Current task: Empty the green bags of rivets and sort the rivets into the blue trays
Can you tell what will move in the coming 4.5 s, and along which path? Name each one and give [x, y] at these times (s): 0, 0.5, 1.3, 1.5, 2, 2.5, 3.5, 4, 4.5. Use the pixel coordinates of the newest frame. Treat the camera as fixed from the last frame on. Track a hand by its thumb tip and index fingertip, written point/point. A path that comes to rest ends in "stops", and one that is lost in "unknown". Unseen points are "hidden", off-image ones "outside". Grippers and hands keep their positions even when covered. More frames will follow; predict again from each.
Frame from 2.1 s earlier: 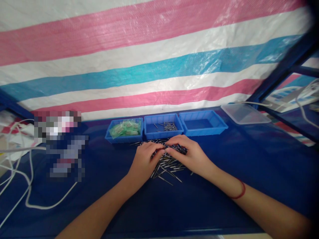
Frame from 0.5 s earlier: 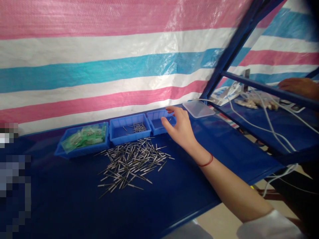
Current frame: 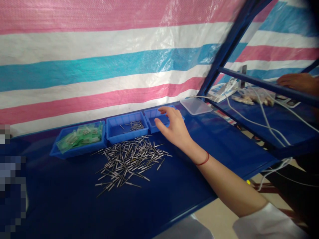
silver blind rivet: hidden hidden [127, 156] [125, 156] [128, 156] [140, 144] [158, 124] stops
right hand: [158, 120]/[158, 112] [147, 149]/[145, 152] [132, 156]/[134, 158] [131, 158]/[130, 160] [135, 154]/[138, 159] [160, 120]/[162, 119] [135, 149]/[132, 151] [130, 156]/[128, 156] [135, 154]/[135, 155]

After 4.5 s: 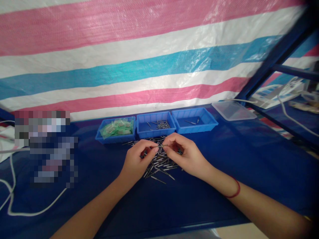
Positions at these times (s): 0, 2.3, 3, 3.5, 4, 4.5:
silver blind rivet: hidden hidden hidden [163, 139] [163, 139] [162, 150]
left hand: [156, 149]/[157, 148] [151, 158]/[157, 152] [136, 157]/[139, 150] unknown
right hand: [165, 148]/[165, 149] [173, 138]/[171, 139] [166, 144]/[165, 147] [168, 142]/[166, 146] [167, 142]/[167, 145] [164, 148]/[164, 150]

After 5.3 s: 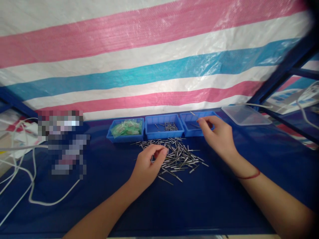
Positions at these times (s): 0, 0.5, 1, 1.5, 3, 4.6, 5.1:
left hand: [165, 151]/[167, 153] [106, 113]/[105, 108] [79, 124]/[62, 124] [84, 120]/[69, 119] [79, 127]/[64, 124] [77, 120]/[64, 115] unknown
right hand: [200, 121]/[198, 125] [196, 124]/[194, 123] [196, 126]/[196, 123] [197, 126]/[196, 123] [182, 139]/[180, 139] [173, 154]/[172, 157] [172, 153]/[170, 155]

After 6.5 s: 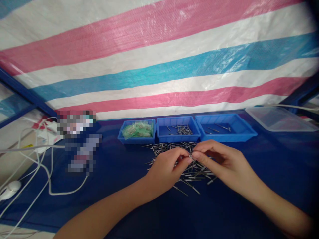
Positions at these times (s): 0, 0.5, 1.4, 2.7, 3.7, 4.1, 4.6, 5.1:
left hand: [192, 160]/[191, 162] [191, 162]/[192, 163] [181, 166]/[180, 162] [180, 155]/[182, 153] [188, 161]/[187, 158] [184, 157]/[182, 150] [200, 220]/[199, 204] [191, 185]/[190, 184]
right hand: [195, 158]/[194, 157] [193, 158]/[190, 158] [216, 129]/[216, 126] [188, 156]/[186, 157] [190, 156]/[190, 158] [195, 154]/[193, 157] [217, 128]/[218, 124] [195, 154]/[192, 155]

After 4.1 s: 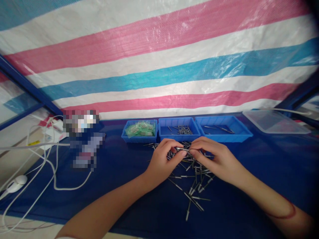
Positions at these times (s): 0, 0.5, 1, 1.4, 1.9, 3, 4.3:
silver blind rivet: [188, 211] [188, 211] [188, 211] [188, 211] [203, 191] [192, 158] hidden
left hand: [185, 153]/[183, 147] [198, 212]/[198, 198] [191, 181]/[190, 180] [186, 169]/[183, 168] [186, 166]/[183, 164] [192, 165]/[192, 162] [173, 157]/[177, 154]
right hand: [195, 151]/[193, 154] [216, 128]/[216, 124] [195, 152]/[192, 153] [198, 166]/[202, 173] [208, 186]/[207, 192] [199, 159]/[192, 155] [218, 130]/[219, 126]

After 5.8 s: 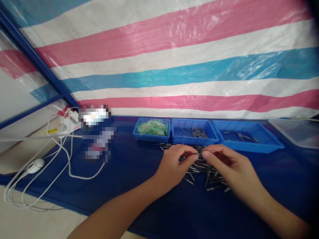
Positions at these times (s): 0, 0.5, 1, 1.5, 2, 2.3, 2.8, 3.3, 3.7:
silver blind rivet: hidden hidden hidden hidden hidden [198, 156] [203, 157] [200, 156] [215, 135]
left hand: [198, 157]/[198, 155] [202, 161]/[201, 157] [200, 158]/[197, 154] [203, 179]/[201, 170] [199, 163]/[198, 164] [194, 154]/[197, 155] [203, 161]/[204, 160] [204, 162]/[201, 160] [205, 173]/[201, 161]
right hand: [203, 156]/[202, 155] [203, 158]/[203, 157] [208, 161]/[205, 159] [242, 132]/[242, 133] [210, 158]/[207, 154] [202, 163]/[199, 163] [206, 160]/[207, 160] [208, 161]/[204, 158] [226, 143]/[224, 144]

